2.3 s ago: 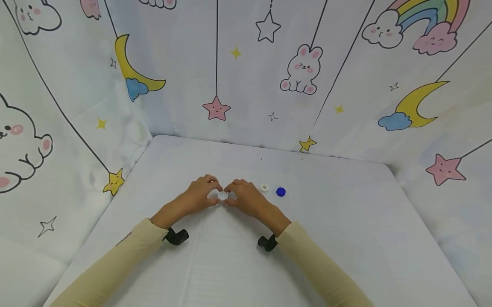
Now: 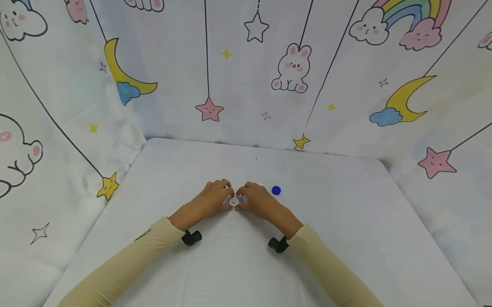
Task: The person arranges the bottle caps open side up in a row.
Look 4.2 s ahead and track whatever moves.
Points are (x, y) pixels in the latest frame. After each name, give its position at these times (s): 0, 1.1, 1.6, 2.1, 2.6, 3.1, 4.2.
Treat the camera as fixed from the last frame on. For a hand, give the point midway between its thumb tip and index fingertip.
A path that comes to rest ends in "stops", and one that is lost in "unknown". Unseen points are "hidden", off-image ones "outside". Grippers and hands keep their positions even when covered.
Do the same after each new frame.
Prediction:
white bottle cap with gray-green print: (234, 202) (233, 202) (234, 200) (237, 197) stops
left hand: (234, 204) (234, 204) (234, 201) (237, 200) (238, 198) (238, 194) (237, 194)

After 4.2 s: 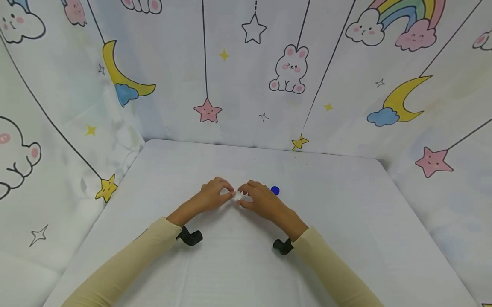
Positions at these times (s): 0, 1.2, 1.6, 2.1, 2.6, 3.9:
left hand: (235, 195) (236, 202) (236, 202) (236, 202) (246, 194) (259, 190)
right hand: (239, 199) (238, 204) (238, 204) (238, 204) (249, 194) (261, 190)

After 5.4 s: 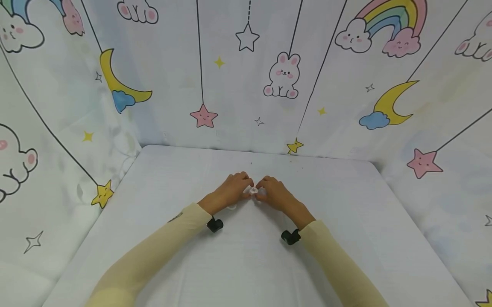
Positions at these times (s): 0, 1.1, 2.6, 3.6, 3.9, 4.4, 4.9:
white bottle cap with small center mark: (254, 191) (254, 193) (249, 200) (250, 205) stops
left hand: (254, 192) (253, 195) (248, 202) (249, 208) (250, 208) (252, 197) (266, 192)
right hand: (256, 194) (255, 196) (251, 205) (252, 209) (252, 209) (266, 196) (276, 194)

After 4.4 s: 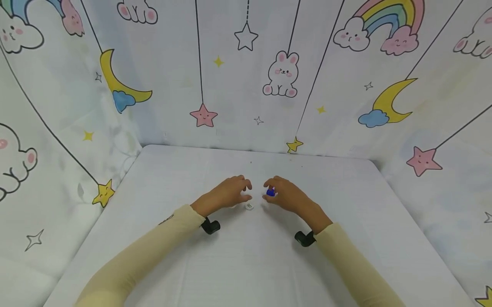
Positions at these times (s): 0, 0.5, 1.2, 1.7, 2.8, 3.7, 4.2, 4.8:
left hand: (252, 195) (266, 191) (269, 192) (271, 193) (269, 195) (268, 190) stops
right hand: (265, 194) (276, 192) (275, 195) (275, 195) (270, 197) (272, 193) (270, 191) (271, 195)

